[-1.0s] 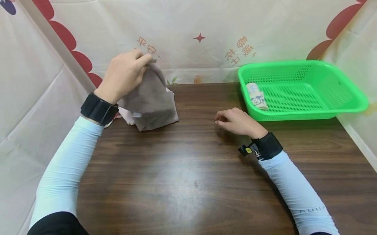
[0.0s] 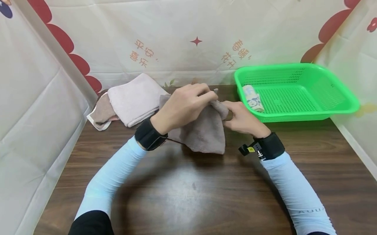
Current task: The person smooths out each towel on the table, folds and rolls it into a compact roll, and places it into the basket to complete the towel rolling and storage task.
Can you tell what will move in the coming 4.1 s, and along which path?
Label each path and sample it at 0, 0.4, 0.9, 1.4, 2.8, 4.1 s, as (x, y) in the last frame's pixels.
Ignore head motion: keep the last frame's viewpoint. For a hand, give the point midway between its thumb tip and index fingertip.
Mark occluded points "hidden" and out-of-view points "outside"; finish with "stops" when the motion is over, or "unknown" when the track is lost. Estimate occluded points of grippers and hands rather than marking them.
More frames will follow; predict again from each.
gray-brown towel: (202, 127) (203, 128) (194, 130) (191, 134) (197, 147) (193, 131)
left hand: (219, 99) (193, 103) (177, 102) (164, 110) (143, 143) (154, 114)
right hand: (225, 116) (230, 120) (230, 123) (235, 135) (257, 154) (259, 127)

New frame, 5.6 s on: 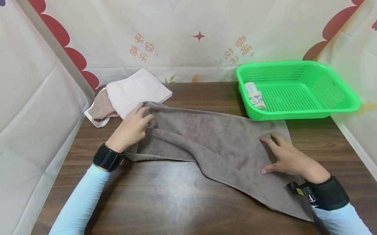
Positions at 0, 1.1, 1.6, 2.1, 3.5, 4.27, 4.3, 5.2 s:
gray-brown towel: (216, 146) (210, 151) (209, 154) (207, 158) (212, 166) (214, 151) (214, 148) (214, 140)
left hand: (154, 121) (141, 135) (143, 155) (144, 159) (129, 123) (122, 101) (122, 98) (120, 141)
right hand: (266, 153) (282, 150) (282, 150) (280, 161) (304, 125) (328, 92) (329, 89) (337, 135)

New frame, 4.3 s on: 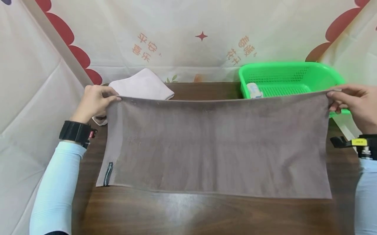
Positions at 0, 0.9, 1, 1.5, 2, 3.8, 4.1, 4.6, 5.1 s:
gray-brown towel: (216, 147) (215, 139) (215, 140) (214, 142) (217, 143) (262, 143) (255, 141) (211, 143) (206, 144)
left hand: (125, 97) (122, 139) (124, 148) (127, 160) (132, 141) (167, 144) (173, 144) (176, 145) (169, 138)
right hand: (332, 90) (339, 136) (335, 147) (324, 160) (311, 133) unknown

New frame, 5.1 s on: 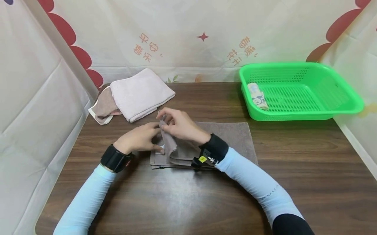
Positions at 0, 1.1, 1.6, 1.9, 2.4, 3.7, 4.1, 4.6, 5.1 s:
gray-brown towel: (206, 144) (201, 146) (200, 145) (204, 139) (209, 126) (208, 116) (207, 115) stops
left hand: (170, 138) (170, 143) (170, 140) (171, 131) (187, 134) (200, 145) (198, 143) (201, 134) (203, 139)
right hand: (166, 124) (218, 145) (212, 147) (214, 140) (217, 126) (216, 140) (222, 146) (220, 134) (221, 134)

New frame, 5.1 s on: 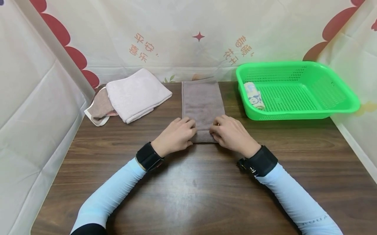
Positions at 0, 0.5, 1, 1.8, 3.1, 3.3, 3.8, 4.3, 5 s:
gray-brown towel: (203, 113) (203, 112) (201, 115) (200, 114) (199, 117) (198, 118) (200, 118) (198, 119) (199, 121)
left hand: (199, 139) (198, 133) (200, 140) (197, 131) (199, 132) (199, 132) (200, 136) (201, 133) (202, 133)
right hand: (217, 134) (219, 136) (216, 134) (213, 134) (211, 133) (212, 137) (211, 132) (210, 134) (209, 128)

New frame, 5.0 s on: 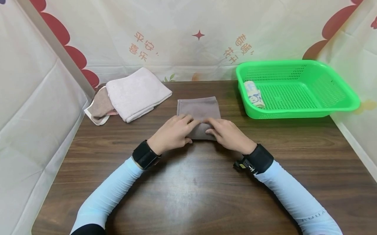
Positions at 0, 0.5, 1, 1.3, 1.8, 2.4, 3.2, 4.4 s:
gray-brown towel: (199, 119) (198, 120) (198, 120) (200, 124) (198, 124) (200, 128) (201, 131) (200, 135)

